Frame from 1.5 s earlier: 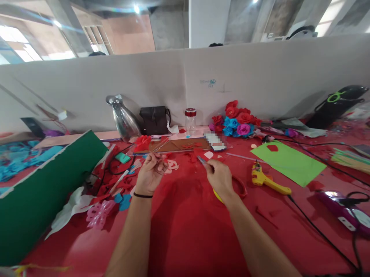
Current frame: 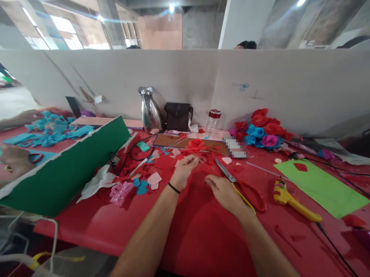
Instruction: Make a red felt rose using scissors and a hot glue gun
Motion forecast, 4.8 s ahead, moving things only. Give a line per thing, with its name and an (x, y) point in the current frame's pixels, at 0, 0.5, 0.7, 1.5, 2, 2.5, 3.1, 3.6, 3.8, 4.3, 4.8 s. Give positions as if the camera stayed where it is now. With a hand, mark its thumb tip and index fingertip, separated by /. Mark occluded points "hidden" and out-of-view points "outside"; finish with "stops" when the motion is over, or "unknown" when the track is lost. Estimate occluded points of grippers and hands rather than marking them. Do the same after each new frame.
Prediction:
red felt rose: (195, 146) (152, 148) (112, 160) (130, 187) (189, 180) (186, 190) (181, 197) (180, 200) (181, 199) (179, 196) hidden
blue felt piece: (142, 188) (142, 188) (142, 188) (154, 182) (210, 184) (208, 187) (207, 196) (207, 203) (206, 204) (204, 197) (209, 197)
left hand: (200, 158)/(200, 163) (154, 161)/(153, 165) (122, 172)/(124, 179) (136, 194)/(140, 197) (204, 182)/(200, 177) (206, 188)/(204, 190) (206, 197)/(204, 196) (207, 204)/(205, 203) (207, 202)/(203, 203) (202, 198)/(197, 193) unknown
right hand: (208, 180)/(203, 185) (256, 187)/(250, 188) (240, 187)/(226, 177) (156, 181)/(156, 183) (217, 179)/(211, 180) (211, 190)/(210, 189) (210, 200)/(209, 196) (212, 203)/(209, 194) (212, 202)/(210, 192) (208, 205)/(206, 194) (207, 205)/(207, 194)

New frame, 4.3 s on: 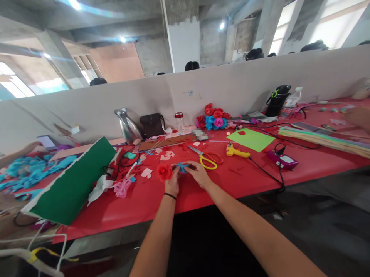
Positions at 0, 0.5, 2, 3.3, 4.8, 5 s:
scissors with yellow and red handles: (205, 158) (205, 158) (205, 158) (205, 158) (204, 159) (194, 168)
right hand: (184, 169)/(182, 164) (184, 170)/(183, 164) (185, 167)/(186, 168) (185, 166)/(185, 169) (196, 163)/(198, 165) (186, 165)/(187, 167)

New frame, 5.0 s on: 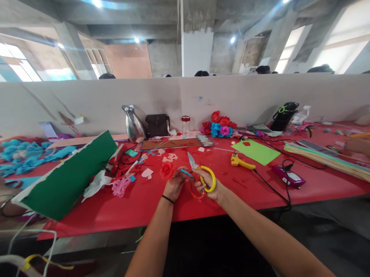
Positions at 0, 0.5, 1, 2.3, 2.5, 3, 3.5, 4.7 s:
red felt rose: (167, 170) (164, 169) (158, 169) (162, 157) (162, 157) (163, 158) (165, 157) (165, 161)
scissors with yellow and red handles: (199, 174) (205, 167) (206, 175) (213, 185) (214, 185) (216, 185) (217, 186) (219, 187)
blue felt piece: (186, 172) (189, 167) (180, 166) (186, 160) (186, 161) (186, 163) (187, 164) (190, 168)
left hand: (188, 175)/(186, 171) (189, 173)/(186, 170) (182, 168)/(179, 173) (191, 163)/(184, 167) (191, 163)/(184, 168) (190, 167)/(186, 168) (188, 165)/(186, 167) (190, 170)/(189, 172)
right hand: (191, 170)/(192, 173) (191, 170)/(200, 167) (196, 178)/(197, 173) (206, 183)/(207, 187) (207, 183)/(208, 187) (207, 189)/(211, 189) (210, 189)/(212, 191) (213, 192)/(213, 192)

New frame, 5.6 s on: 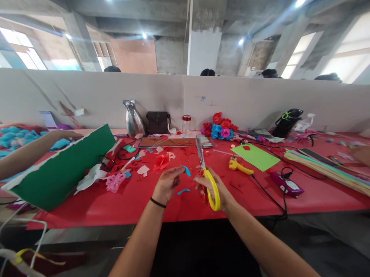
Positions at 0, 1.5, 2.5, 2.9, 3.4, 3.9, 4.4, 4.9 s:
red felt rose: (161, 162) (164, 164) (167, 166) (160, 160) (157, 155) (160, 154) (161, 154) (162, 157)
scissors with yellow and red handles: (206, 173) (206, 172) (205, 172) (205, 178) (208, 193) (207, 192) (207, 192) (205, 190)
blue felt piece: (187, 171) (189, 174) (191, 173) (184, 167) (182, 161) (183, 161) (183, 162) (183, 165)
left hand: (186, 170)/(185, 171) (188, 174)/(185, 175) (192, 176)/(190, 176) (185, 169)/(183, 172) (184, 165)/(180, 168) (184, 164)/(179, 168) (185, 165)/(178, 170) (184, 168)/(181, 170)
right hand: (195, 178)/(197, 170) (194, 175)/(196, 168) (194, 178)/(199, 168) (195, 181)/(197, 173) (202, 195)/(199, 195) (199, 192)/(198, 191) stops

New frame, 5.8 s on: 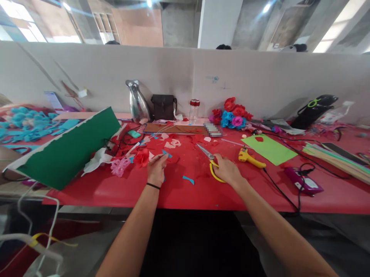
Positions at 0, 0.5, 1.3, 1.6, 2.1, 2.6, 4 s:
red felt rose: (142, 158) (128, 167) (134, 160) (155, 150) (166, 141) (160, 139) (179, 140)
yellow hot glue gun: (249, 158) (249, 158) (249, 158) (249, 158) (249, 158) (249, 158) (203, 160)
blue felt piece: (167, 155) (150, 153) (156, 153) (181, 150) (188, 146) (183, 144) (187, 160)
left hand: (168, 153)/(164, 157) (152, 152)/(148, 160) (158, 153)/(154, 158) (182, 150)/(179, 151) (189, 145)/(187, 147) (184, 145)/(180, 144) (186, 159)/(186, 159)
right hand: (215, 164)/(214, 157) (195, 157)/(193, 153) (184, 151)/(181, 153) (185, 151)/(181, 152) (191, 149)/(189, 153) (232, 154)/(230, 150) (201, 166)/(199, 162)

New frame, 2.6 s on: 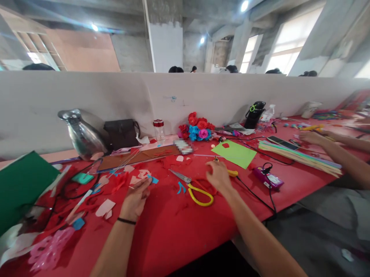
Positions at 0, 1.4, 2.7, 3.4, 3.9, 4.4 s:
red felt rose: (120, 183) (149, 173) (150, 174) (137, 173) (141, 185) hidden
yellow hot glue gun: (230, 172) (180, 192) (177, 193) (209, 170) (221, 176) (221, 176)
blue felt piece: (153, 179) (163, 195) (162, 194) (160, 189) (165, 205) (175, 194)
left hand: (155, 180)/(150, 180) (162, 194)/(162, 195) (162, 193)/(162, 195) (159, 188)/(158, 190) (163, 203)/(164, 205) unknown
right hand: (209, 172)/(206, 167) (180, 199)/(178, 194) (177, 199)/(173, 194) (209, 174)/(211, 172) (168, 195)/(166, 196) (175, 186)/(173, 189)

